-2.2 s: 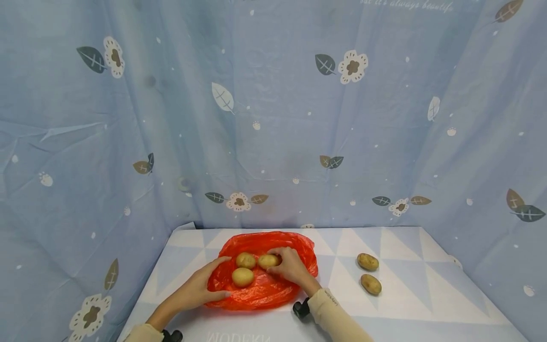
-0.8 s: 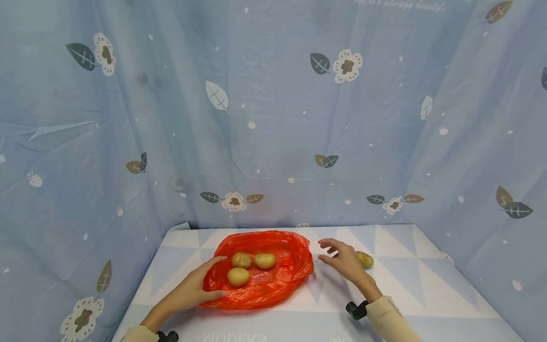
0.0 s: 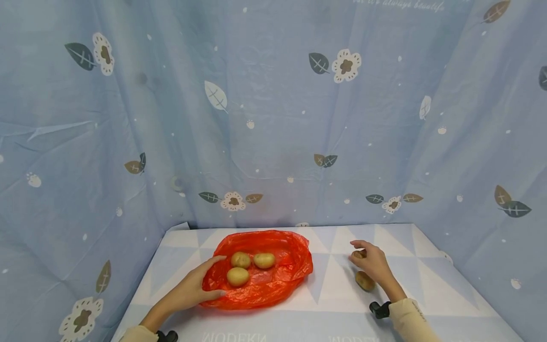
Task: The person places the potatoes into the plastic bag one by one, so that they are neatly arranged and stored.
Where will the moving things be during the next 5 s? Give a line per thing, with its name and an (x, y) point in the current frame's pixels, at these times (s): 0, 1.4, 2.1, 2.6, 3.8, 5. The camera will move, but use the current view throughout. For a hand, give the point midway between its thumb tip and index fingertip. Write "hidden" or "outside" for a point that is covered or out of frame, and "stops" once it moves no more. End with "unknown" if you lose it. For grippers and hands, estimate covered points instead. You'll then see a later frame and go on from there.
yellow-brown potato: (361, 256) (362, 258) (362, 258) (354, 253) (335, 255) (315, 259)
right hand: (349, 251) (357, 260) (357, 258) (350, 254) (330, 256) (308, 261)

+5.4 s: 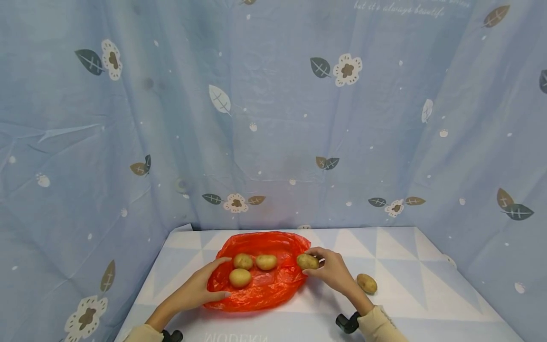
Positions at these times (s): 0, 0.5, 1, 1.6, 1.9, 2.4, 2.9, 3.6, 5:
yellow-brown potato: (308, 262) (295, 265) (282, 269) (275, 272) (272, 274) (267, 277) stops
right hand: (302, 264) (287, 268) (274, 271) (267, 275) (264, 276) (258, 280) (256, 281) (275, 268) (346, 274)

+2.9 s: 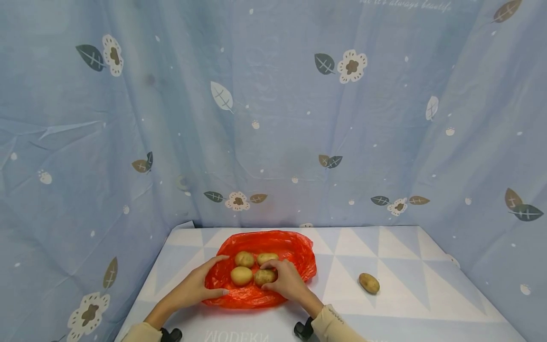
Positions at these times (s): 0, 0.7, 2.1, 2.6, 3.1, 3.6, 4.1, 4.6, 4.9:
yellow-brown potato: (369, 283) (369, 283) (369, 283) (369, 283) (369, 283) (369, 282) (368, 281) (364, 277) (359, 276)
right hand: (258, 280) (276, 267) (348, 274) (361, 280) (366, 283) (364, 283) (364, 282) (359, 278) (355, 276)

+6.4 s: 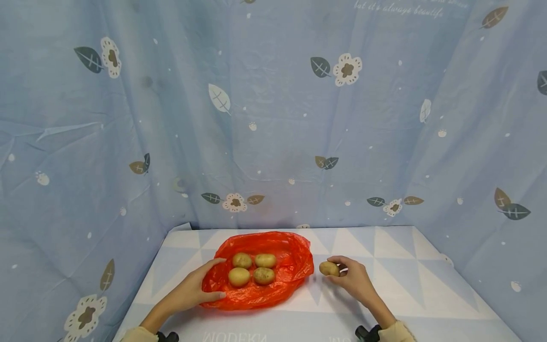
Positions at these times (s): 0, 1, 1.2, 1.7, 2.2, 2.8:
yellow-brown potato: (330, 269) (308, 266) (304, 265) (293, 266) (287, 267) (285, 269)
right hand: (325, 270) (304, 267) (299, 266) (289, 267) (281, 269) (280, 270)

